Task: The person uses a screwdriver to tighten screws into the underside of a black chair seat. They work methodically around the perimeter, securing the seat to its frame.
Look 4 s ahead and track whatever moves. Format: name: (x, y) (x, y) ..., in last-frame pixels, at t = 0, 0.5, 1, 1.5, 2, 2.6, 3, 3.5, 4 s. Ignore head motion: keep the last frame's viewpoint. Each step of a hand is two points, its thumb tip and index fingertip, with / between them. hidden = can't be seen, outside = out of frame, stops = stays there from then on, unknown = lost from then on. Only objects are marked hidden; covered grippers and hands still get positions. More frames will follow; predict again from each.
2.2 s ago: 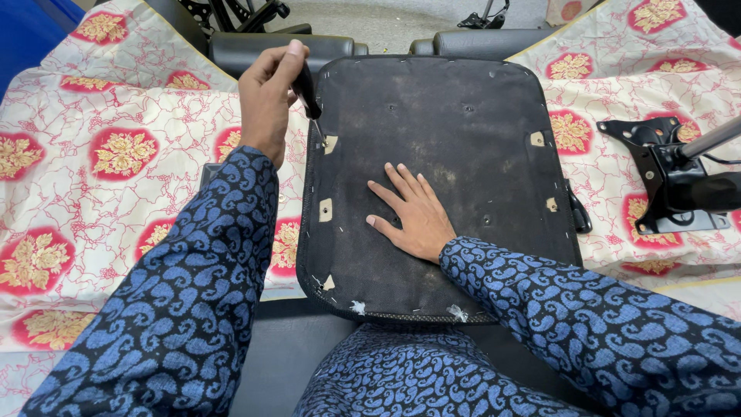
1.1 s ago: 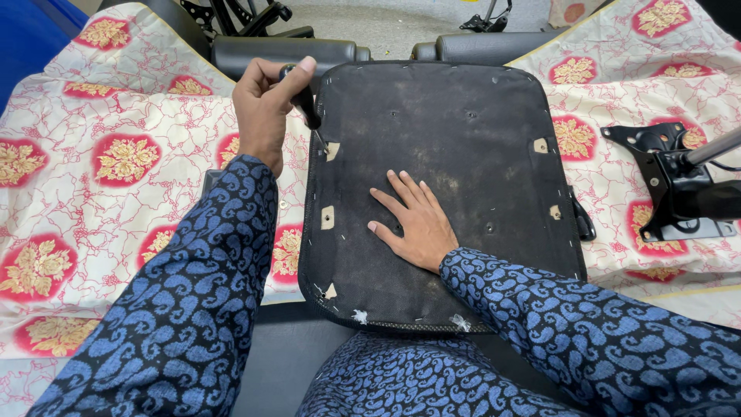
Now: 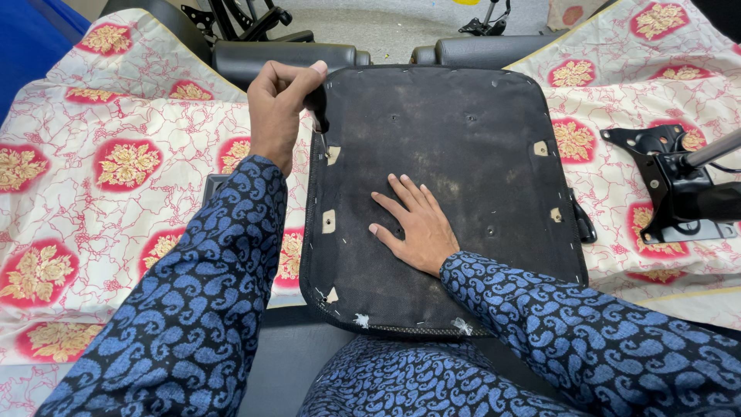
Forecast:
left hand: (317, 68)/(308, 78) (286, 50)/(313, 51) (331, 65)/(318, 69) (299, 48)/(325, 58) (325, 60)/(311, 67) (320, 60)/(336, 62) (309, 63)/(301, 72) (298, 52)/(321, 56) (318, 63)/(315, 68)

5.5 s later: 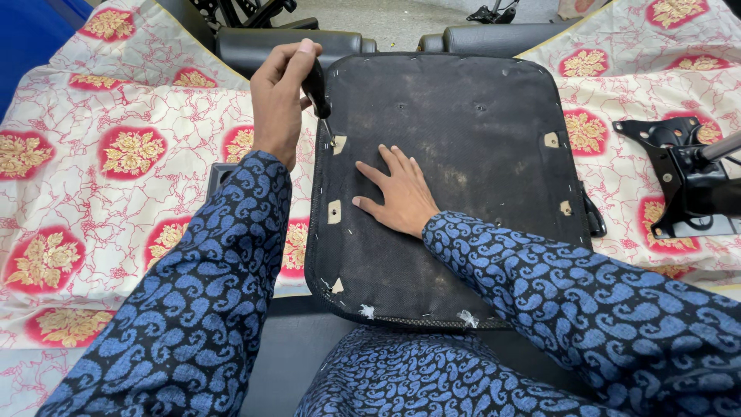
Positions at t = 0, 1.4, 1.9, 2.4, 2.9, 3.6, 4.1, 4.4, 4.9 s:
left hand: (307, 47)/(321, 54) (328, 56)/(304, 63) (308, 39)/(328, 48) (326, 62)/(314, 61) (313, 32)/(338, 51) (312, 35)/(321, 49) (333, 44)/(331, 52) (333, 47)/(315, 53) (302, 31)/(326, 32)
right hand: (357, 203)/(360, 163) (359, 211)/(362, 163) (367, 222)/(370, 186) stops

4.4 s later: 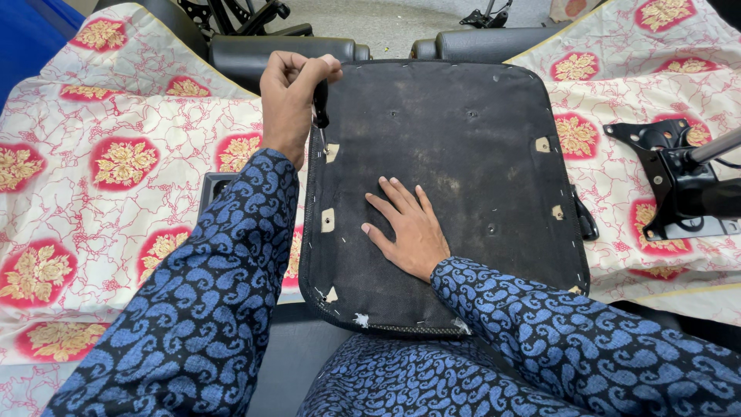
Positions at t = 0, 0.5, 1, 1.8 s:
left hand: (328, 60)/(310, 66) (297, 45)/(321, 44) (318, 58)/(314, 63) (336, 64)/(316, 70)

